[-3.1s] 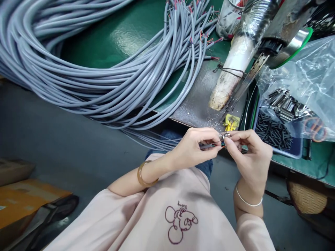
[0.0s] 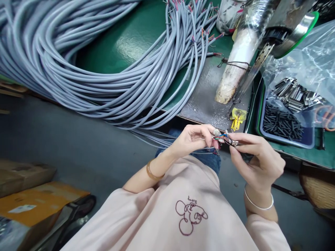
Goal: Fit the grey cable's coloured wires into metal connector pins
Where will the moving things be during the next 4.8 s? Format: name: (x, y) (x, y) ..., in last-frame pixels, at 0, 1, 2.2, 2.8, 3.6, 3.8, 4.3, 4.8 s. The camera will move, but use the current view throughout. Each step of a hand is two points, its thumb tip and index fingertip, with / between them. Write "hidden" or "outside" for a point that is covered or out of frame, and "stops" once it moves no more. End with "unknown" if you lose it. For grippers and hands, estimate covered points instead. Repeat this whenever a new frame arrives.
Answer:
metal multi-pin connector: (229, 140) (229, 138) (229, 127) (225, 119) (227, 115) stops
grey cable with coloured wires: (214, 137) (215, 139) (216, 134) (215, 124) (216, 120) stops
left hand: (213, 145)/(209, 148) (216, 145)/(214, 142) (225, 136)/(219, 138) (223, 124)/(215, 128) (223, 121)/(217, 123) stops

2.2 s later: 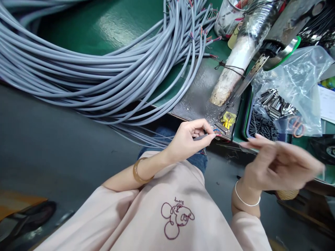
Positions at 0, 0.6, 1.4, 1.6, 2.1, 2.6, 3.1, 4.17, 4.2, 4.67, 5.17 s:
metal multi-pin connector: (221, 128) (217, 121) (219, 116) (219, 116) (219, 116) (219, 116) (219, 117) (219, 116) (219, 116) (221, 115) (221, 120)
grey cable with coloured wires: (208, 135) (207, 125) (209, 121) (208, 121) (208, 121) (208, 121) (208, 121) (206, 122) (206, 122) (208, 121) (208, 127)
left hand: (216, 137)/(210, 139) (216, 125)/(207, 128) (215, 122)/(209, 124) (217, 123)/(210, 124) (216, 123)/(209, 123) (215, 123)/(208, 123) (215, 122)/(208, 123) (215, 122)/(209, 124) (215, 122)/(210, 124) (215, 121)/(211, 124) (216, 129)/(213, 128)

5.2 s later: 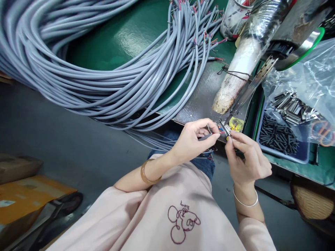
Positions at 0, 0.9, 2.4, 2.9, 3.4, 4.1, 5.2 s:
metal multi-pin connector: (226, 128) (228, 145) (233, 157) (222, 154) (227, 153) (226, 160) (227, 159)
grey cable with coloured wires: (211, 135) (211, 147) (214, 157) (209, 145) (211, 144) (208, 148) (209, 152)
thin solder wire: hidden hidden (276, 122) (276, 111) (242, 119) (237, 125) (237, 124)
left hand: (220, 137)/(217, 136) (215, 151)/(213, 148) (216, 160)/(217, 156) (217, 147)/(213, 149) (219, 147)/(215, 149) (220, 153)/(215, 152) (221, 157)/(212, 153)

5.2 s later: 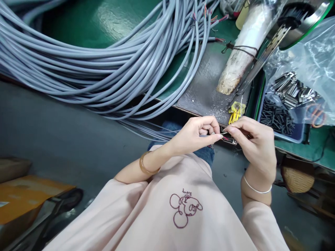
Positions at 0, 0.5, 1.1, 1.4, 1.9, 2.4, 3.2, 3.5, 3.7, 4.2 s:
metal multi-pin connector: (232, 141) (233, 131) (233, 127) (226, 120) (223, 113) (226, 106) stops
grey cable with coloured wires: (214, 135) (216, 131) (223, 130) (213, 127) (213, 120) (214, 114) stops
thin solder wire: (241, 106) (243, 112) (248, 111) (251, 111) (242, 105) (245, 98) hidden hidden hidden hidden
left hand: (226, 139)/(216, 137) (226, 137)/(224, 126) (228, 139)/(232, 142) (221, 128)/(219, 131) (221, 120)/(216, 123) (222, 114)/(217, 116) (223, 110)/(219, 112) (222, 110)/(216, 112) (221, 112)/(216, 114) (220, 113)/(215, 115)
right hand: (227, 130)/(227, 135) (226, 134)/(229, 128) (235, 130)/(230, 121) (274, 133)/(270, 122) (231, 128)/(233, 129) (230, 122)/(233, 126) (229, 116)/(232, 116) (229, 116)/(231, 116) stops

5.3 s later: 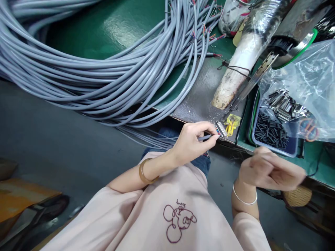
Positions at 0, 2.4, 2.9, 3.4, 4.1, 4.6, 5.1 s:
metal multi-pin connector: (221, 129) (220, 146) hidden hidden hidden hidden hidden
grey cable with coloured wires: (208, 137) (207, 148) hidden hidden hidden hidden hidden
grey cable with coloured wires: hidden hidden hidden (152, 88) (227, 167) (206, 139) (214, 138)
metal multi-pin connector: hidden hidden hidden hidden hidden (287, 115) (320, 130)
left hand: (216, 137)/(215, 139) (213, 151)/(217, 153) (201, 118)/(202, 118) (155, 96)/(158, 89) (234, 170)/(243, 173) (214, 142)/(211, 140) (221, 140)/(216, 140)

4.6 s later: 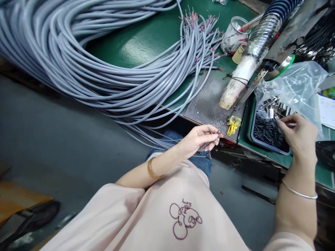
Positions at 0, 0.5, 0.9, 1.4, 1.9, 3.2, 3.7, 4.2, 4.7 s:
grey cable with coloured wires: (214, 135) (220, 134) (219, 139) (214, 131) (214, 130) (217, 135) (199, 136) (192, 136) (202, 132)
metal multi-pin connector: (280, 120) (305, 128) (286, 132) (269, 130) (228, 134) (230, 137) (249, 135) (244, 136) (241, 136)
thin solder wire: hidden hidden hidden hidden (244, 118) (246, 122) (255, 110) (252, 114) (251, 115)
left hand: (221, 137)/(217, 137) (227, 136)/(222, 136) (225, 139)/(218, 130) (222, 133)/(220, 131) (225, 131)/(219, 133) (230, 141)/(221, 139) (204, 141)/(194, 144) (198, 137)/(191, 137) (213, 128)/(204, 130)
right hand: (277, 124)/(282, 123) (310, 130)/(320, 133) (303, 128)/(309, 135) (271, 135)/(279, 139) (229, 143)/(229, 140) (235, 144)/(240, 145) (250, 144)/(256, 143) (241, 144)/(250, 142) (240, 143)/(248, 143)

